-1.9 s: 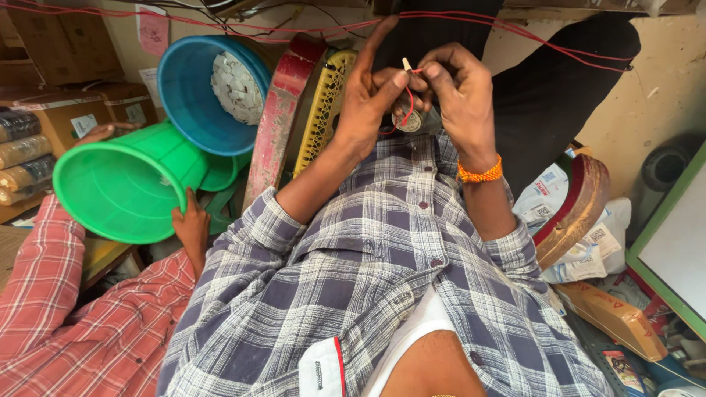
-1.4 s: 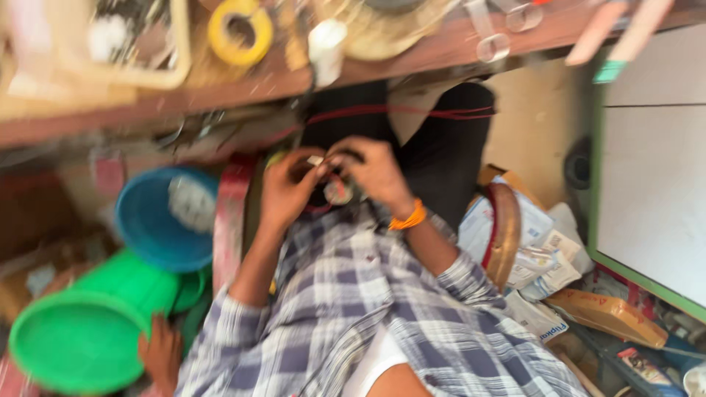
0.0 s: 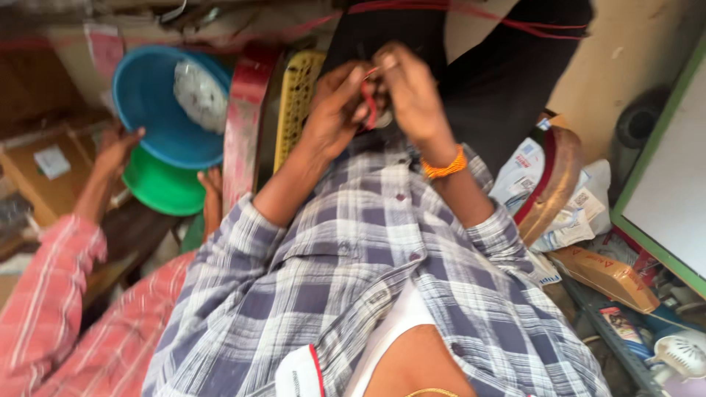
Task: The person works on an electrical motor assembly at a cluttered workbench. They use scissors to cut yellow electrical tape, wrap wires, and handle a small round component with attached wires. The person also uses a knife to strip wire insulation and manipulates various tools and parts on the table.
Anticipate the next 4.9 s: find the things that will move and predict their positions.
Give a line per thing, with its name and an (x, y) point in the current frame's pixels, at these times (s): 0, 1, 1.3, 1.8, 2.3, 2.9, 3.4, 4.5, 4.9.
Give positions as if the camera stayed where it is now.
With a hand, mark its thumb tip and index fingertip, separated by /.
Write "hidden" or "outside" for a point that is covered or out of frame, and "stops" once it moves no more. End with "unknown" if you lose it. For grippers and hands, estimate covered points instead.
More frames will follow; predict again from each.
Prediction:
left hand: (360, 58)/(379, 65) (367, 57)/(385, 60) (377, 77)/(387, 65) (369, 63)/(373, 52) (379, 76)/(378, 66) (372, 53)/(378, 42) (387, 75)/(385, 58) (378, 96)/(384, 35) outside
right hand: (383, 47)/(372, 67) (384, 59)/(394, 53) (390, 66)/(398, 61) (418, 58)/(407, 49) (384, 68)/(393, 55) (386, 43)/(387, 45) (408, 29)/(402, 40) outside (470, 3)/outside

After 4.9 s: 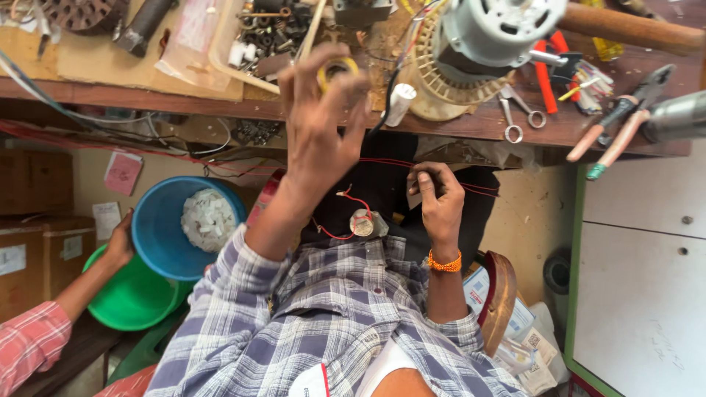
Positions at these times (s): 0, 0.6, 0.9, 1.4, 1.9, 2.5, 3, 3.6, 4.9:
left hand: (363, 106)/(362, 89) (400, 63)/(403, 50) (410, 71)/(407, 56) (399, 41)/(405, 41) (381, 7)/(387, 11) (376, 31)/(386, 16) outside outside outside
right hand: (420, 171)/(416, 169) (445, 160)/(440, 154) (410, 88)/(424, 66) (411, 79)/(416, 71) (402, 91)/(402, 79) (486, 126)/(479, 119) (481, 135)/(475, 130) (485, 152)/(480, 146) (462, 153)/(454, 149)

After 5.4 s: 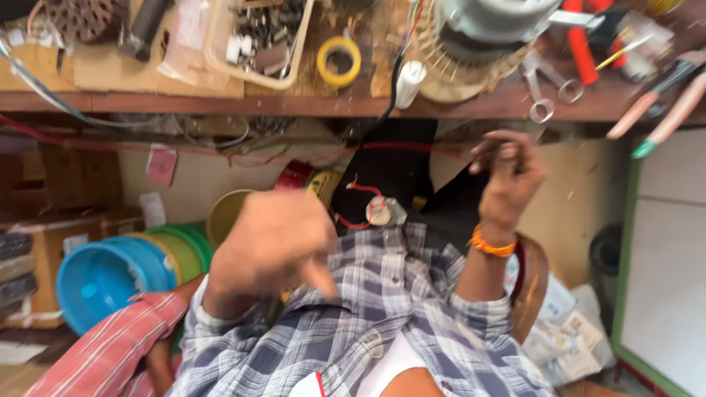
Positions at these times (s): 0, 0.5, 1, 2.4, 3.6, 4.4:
small round capacitor with red wires: (381, 212) (381, 212) (379, 214) (392, 221) (394, 214) (398, 213)
pliers with pink handles: (667, 101) hidden hidden hidden (700, 143) (488, 214)
left hand: (335, 291)/(326, 259) (347, 221)/(335, 218) (377, 202)/(386, 192) (389, 207)/(392, 216) (350, 182)/(349, 186) (397, 196)/(400, 203)
right hand: (507, 142)/(492, 136) (492, 205)/(487, 208) (404, 196)/(410, 192) (401, 206)/(401, 191) (579, 161)/(667, 141) (470, 246)/(462, 217)

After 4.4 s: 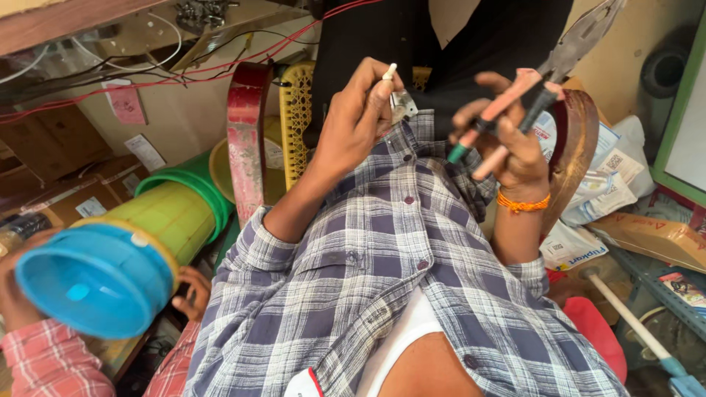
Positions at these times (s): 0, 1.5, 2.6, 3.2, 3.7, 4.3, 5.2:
small round capacitor with red wires: (398, 108) (382, 132) (405, 130) (419, 126) (423, 127) hidden hidden
pliers with pink handles: (532, 88) (422, 121) (436, 127) (450, 116) (458, 116) (473, 97) (474, 114)
left hand: (393, 80)/(399, 88) (392, 108)/(396, 132) (407, 106)/(411, 91) (413, 90)/(416, 78) (423, 87)/(439, 85) (432, 80)/(437, 64) (442, 98)/(452, 87)
right hand: (498, 121)/(484, 82) (429, 154)/(438, 96) (425, 151)/(442, 115) (433, 144)/(437, 129) (435, 146)/(447, 120) (455, 155)/(458, 117) (457, 160)/(464, 144)

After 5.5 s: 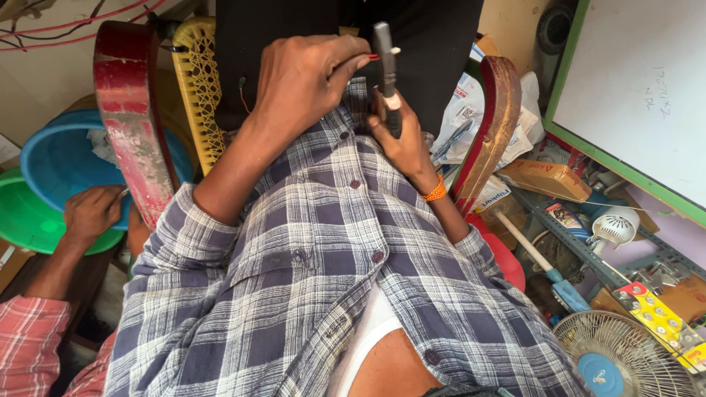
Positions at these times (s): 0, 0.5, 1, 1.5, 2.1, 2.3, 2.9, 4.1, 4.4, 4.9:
small round capacitor with red wires: hidden (331, 88) hidden hidden hidden hidden (327, 62) (281, 84) (279, 101) (286, 91)
pliers with pink handles: (388, 79) (468, 59) (398, 69) (495, 67) (392, 68) (386, 65) (410, 97) hidden hidden hidden
left hand: (363, 57)/(364, 49) (342, 39)/(353, 47) (375, 55)/(377, 49) (363, 44)/(370, 36) (373, 51)/(368, 40) (372, 43)/(367, 31) outside (267, 70)/(287, 86) (279, 73)/(292, 83) (289, 88)/(284, 80)
right hand: (376, 117)/(380, 99) (426, 97)/(431, 69) (386, 127)/(399, 70) (443, 121)/(451, 63) (381, 119)/(399, 61) (366, 116)/(389, 62) (391, 112)/(388, 59) (338, 30)/outside (292, 71)/(299, 60) (302, 81)/(310, 47)

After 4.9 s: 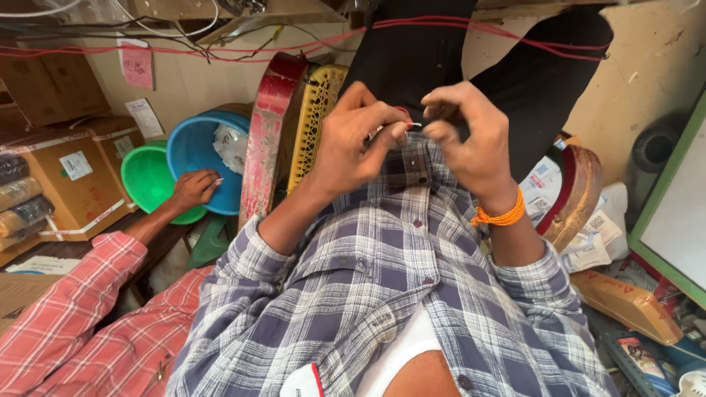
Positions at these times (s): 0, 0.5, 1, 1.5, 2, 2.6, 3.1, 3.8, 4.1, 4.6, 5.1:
small round capacitor with red wires: (402, 128) (402, 133) (374, 135) (369, 128) (377, 124) (375, 128) (370, 120) stops
left hand: (404, 126)/(403, 119) (403, 125)/(402, 118) (356, 106)/(364, 109) (327, 78)/(332, 91) (309, 46)/(326, 51) (337, 56)/(350, 63) (338, 46)/(352, 56) (344, 31)/(353, 39) (345, 37)/(355, 45) (358, 47)/(368, 58) (367, 37)/(376, 48)
right hand: (418, 123)/(432, 100) (424, 117)/(424, 124) (411, 132)/(408, 107) (437, 144)/(451, 112) (473, 120)/(460, 103) (488, 146)/(477, 150) (469, 139)/(463, 121) (483, 135)/(479, 108) (454, 136)/(443, 126) (438, 129)/(441, 121) (434, 130)/(421, 117)

